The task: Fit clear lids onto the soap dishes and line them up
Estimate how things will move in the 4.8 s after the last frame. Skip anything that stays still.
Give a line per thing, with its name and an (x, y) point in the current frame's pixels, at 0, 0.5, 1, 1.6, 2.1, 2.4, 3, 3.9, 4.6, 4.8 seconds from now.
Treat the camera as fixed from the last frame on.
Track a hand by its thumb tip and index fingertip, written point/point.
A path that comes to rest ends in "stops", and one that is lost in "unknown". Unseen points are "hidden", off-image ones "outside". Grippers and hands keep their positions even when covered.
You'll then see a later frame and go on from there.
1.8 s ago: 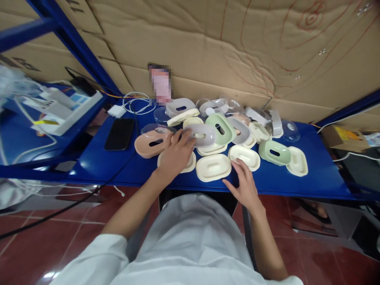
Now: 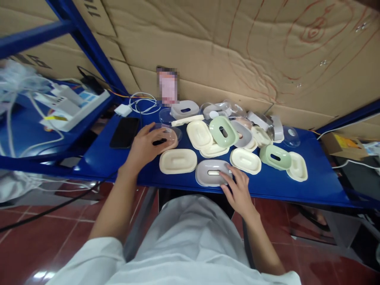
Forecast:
grey soap dish: (214, 173) (214, 166) (213, 168) (213, 168) (211, 167) (213, 166) (327, 182) (317, 172) stops
green soap dish: (223, 131) (223, 131) (223, 131) (223, 131) (223, 131) (223, 131) (223, 131) (223, 131) (235, 161) (232, 165)
clear lid: (166, 135) (197, 155) (214, 165) (214, 165) (211, 165) (213, 163) (328, 180) (319, 170) stops
cream dish base: (178, 161) (178, 161) (178, 161) (178, 161) (178, 161) (178, 161) (191, 173) (192, 166) (184, 161) (184, 161)
cream dish base: (245, 161) (245, 161) (245, 161) (245, 161) (245, 161) (245, 161) (245, 161) (230, 167) (226, 170) (224, 174)
left hand: (171, 141)/(165, 131) (200, 175)/(197, 163) (205, 183)/(210, 178) (205, 182)/(209, 170) (205, 182)/(206, 171) (205, 183)/(206, 173) (185, 188)/(188, 186) (184, 178)/(188, 176) (182, 176)/(183, 173) (191, 179)/(193, 175)
right hand: (223, 184)/(220, 173) (216, 186)/(230, 167) (218, 186)/(215, 170) (221, 183)/(220, 167) (220, 183)/(216, 168) (220, 184)/(217, 169) (312, 182)/(339, 185) (232, 176)/(227, 166) (248, 180)/(243, 171) (240, 184)/(237, 173)

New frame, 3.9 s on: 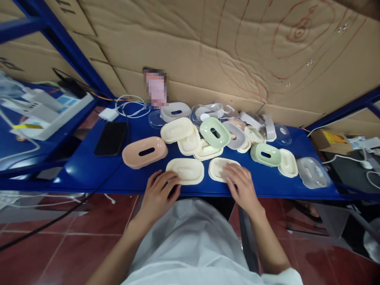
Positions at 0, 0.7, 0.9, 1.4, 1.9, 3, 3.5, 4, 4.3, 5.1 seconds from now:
green soap dish: (215, 133) (230, 164) (226, 168) (218, 173) (217, 175) (217, 173) (220, 175) (317, 138) (300, 142) (302, 144)
green soap dish: (266, 154) (266, 154) (266, 154) (266, 154) (266, 154) (266, 154) (266, 154) (266, 154) (266, 154) (217, 179)
clear lid: (204, 116) (204, 116) (204, 116) (204, 116) (221, 144) (217, 171) (221, 173) (318, 136) (301, 140) (303, 143)
cream dish base: (185, 171) (177, 166) (177, 166) (176, 166) (176, 166) (176, 166) (176, 166) (179, 168) (188, 174) (195, 178)
cream dish base: (224, 169) (220, 173) (219, 177) hidden hidden hidden hidden hidden hidden hidden
left hand: (177, 184)/(181, 182) (175, 182)/(176, 179) (184, 184)/(186, 180) (211, 187)/(216, 184) (210, 189)/(213, 184) (211, 188)/(214, 176) (207, 190)/(213, 181) (178, 183)/(183, 178) (183, 189)/(191, 183) (190, 191)/(194, 180)
right hand: (227, 179)/(221, 168) (243, 181)/(237, 173) (235, 186)/(231, 175) (226, 187)/(220, 178) (233, 152)/(230, 149) (227, 186)/(221, 171) (227, 191)/(224, 178) (308, 144)/(327, 140) (296, 140)/(309, 139) (219, 194)/(213, 187)

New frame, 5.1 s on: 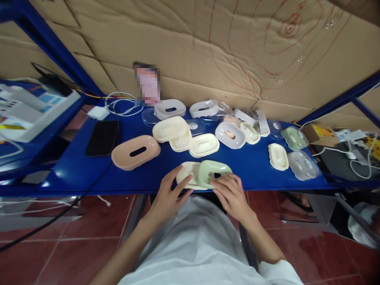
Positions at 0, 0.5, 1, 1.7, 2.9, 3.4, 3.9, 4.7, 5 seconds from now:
green soap dish: (214, 173) (189, 174) (189, 175) (190, 172) (192, 172) (193, 171) (193, 173) (192, 172) (189, 169)
pink soap dish: (232, 121) (232, 121) (232, 121) (232, 121) (232, 121) (232, 121) (231, 129) (230, 133) (233, 146)
grey soap dish: (230, 135) (230, 135) (230, 135) (230, 135) (230, 135) (232, 134) (200, 130) stops
clear lid: (194, 127) (194, 127) (192, 126) (197, 129) (195, 170) (193, 169) (194, 170) (194, 169) (192, 168)
left hand: (188, 188)/(191, 177) (184, 188)/(186, 178) (183, 187)/(186, 178) (183, 187)/(187, 177) (186, 185)/(189, 170) (183, 184)/(183, 173) (185, 185)/(184, 173) (186, 185)/(185, 172) (188, 188)/(184, 168)
right hand: (217, 190)/(211, 183) (199, 188)/(188, 179) (195, 137)/(188, 121) (198, 129)/(199, 123) (201, 188)/(197, 177) (235, 149)/(235, 141) (232, 146)/(233, 135) (227, 128)/(231, 122) (222, 170)/(222, 154)

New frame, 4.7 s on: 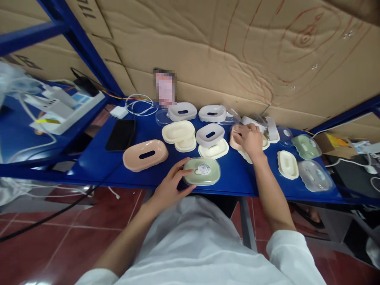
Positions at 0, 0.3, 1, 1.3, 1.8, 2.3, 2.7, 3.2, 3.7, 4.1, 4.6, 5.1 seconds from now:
green soap dish: (201, 172) (202, 172) (202, 172) (201, 170) (202, 178) (211, 184) (355, 176) (327, 170) stops
pink soap dish: (239, 137) (241, 150) (241, 150) (241, 150) (241, 150) (241, 150) (241, 150) (241, 150) (242, 150) (221, 151) (219, 154) (223, 155)
clear lid: (202, 169) (203, 169) (203, 170) (202, 169) (203, 176) (213, 181) (357, 175) (328, 168) stops
clear lid: hidden (227, 161) (201, 164) (203, 162) (213, 153) (213, 153) (213, 153) (213, 153) (199, 163) (187, 162) (183, 161) (196, 159)
left hand: (193, 184)/(193, 172) (195, 188)/(193, 167) (194, 184)/(190, 160) (193, 184)/(189, 160) (192, 193)/(195, 176) (195, 198)/(195, 170) (192, 188)/(198, 170) (197, 180)/(204, 167) (191, 176)/(191, 169) (181, 176)/(181, 169) (180, 175)/(180, 167) (193, 171)/(198, 163)
right hand: (236, 132)/(240, 126) (230, 173)/(231, 157) (218, 178)/(209, 167) (216, 177)/(215, 161) (206, 194)/(204, 171) (212, 201)/(215, 180) (341, 175)/(368, 179) (355, 177)/(338, 170) (232, 164)/(234, 152) (234, 161)/(226, 155) (220, 169)/(217, 160) (226, 167)/(223, 157)

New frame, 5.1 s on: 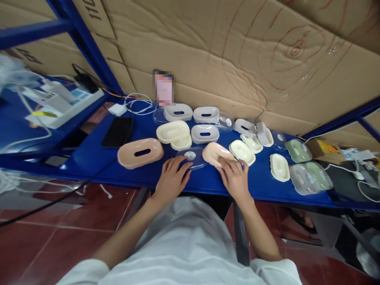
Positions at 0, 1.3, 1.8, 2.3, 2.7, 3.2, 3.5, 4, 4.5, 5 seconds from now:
pink soap dish: (218, 155) (214, 170) (209, 168) (207, 168) (206, 167) (206, 167) (206, 166) (263, 163) (276, 167) (275, 165)
clear lid: (191, 158) (182, 161) (210, 165) (207, 165) (206, 164) (206, 165) (205, 163) (265, 161) (278, 165) (277, 163)
cream dish base: (280, 167) (280, 167) (280, 167) (280, 167) (280, 167) (278, 164) (260, 158) (256, 158) (252, 158) (252, 158)
left hand: (188, 169)/(193, 162) (174, 177)/(181, 167) (203, 182)/(210, 176) (201, 181)/(204, 171) (200, 179)/(202, 171) (200, 179)/(202, 168) (199, 179)/(197, 167) (199, 181)/(202, 164) (186, 163)/(188, 152) (188, 161)/(190, 150)
right hand: (220, 167)/(218, 157) (219, 185)/(222, 166) (218, 183)/(219, 167) (216, 183)/(216, 167) (216, 182)/(215, 167) (266, 166)/(278, 160) (249, 173)/(254, 162) (257, 177)/(270, 166) (267, 172)/(280, 166) (217, 171)/(219, 156)

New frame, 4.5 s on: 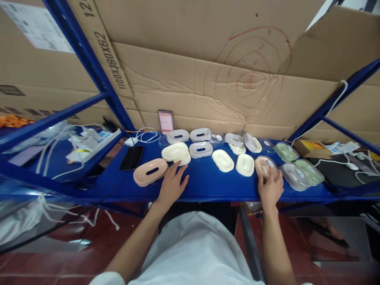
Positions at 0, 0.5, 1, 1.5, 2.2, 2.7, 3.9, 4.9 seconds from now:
grey soap dish: (201, 150) (201, 150) (201, 150) (201, 152) (195, 167) (196, 168) (194, 170) (197, 166)
clear lid: (217, 139) (217, 139) (217, 139) (217, 139) (217, 139) (212, 144) (192, 162) (195, 159)
cream dish base: (182, 159) (185, 160) (192, 166) (194, 172) hidden hidden hidden hidden
cream dish base: (245, 165) (245, 165) (245, 165) (245, 165) (245, 165) (245, 165) (245, 165) (226, 161)
cream dish base: (223, 161) (223, 161) (213, 159) (215, 155) (215, 155) (215, 155) (215, 155) (208, 153)
left hand: (187, 174)/(188, 165) (189, 173)/(190, 164) (185, 176)/(193, 168) (187, 182)/(194, 174) (191, 178)/(194, 171) (191, 179)/(195, 174) (191, 180)/(190, 168) (190, 178)/(187, 166)
right hand: (259, 173)/(270, 167) (215, 178)/(215, 165) (210, 156)/(209, 157) (208, 159)/(206, 152) (199, 178)/(195, 174) (208, 149)/(215, 138) (204, 179)/(196, 169) (221, 172)/(220, 162)

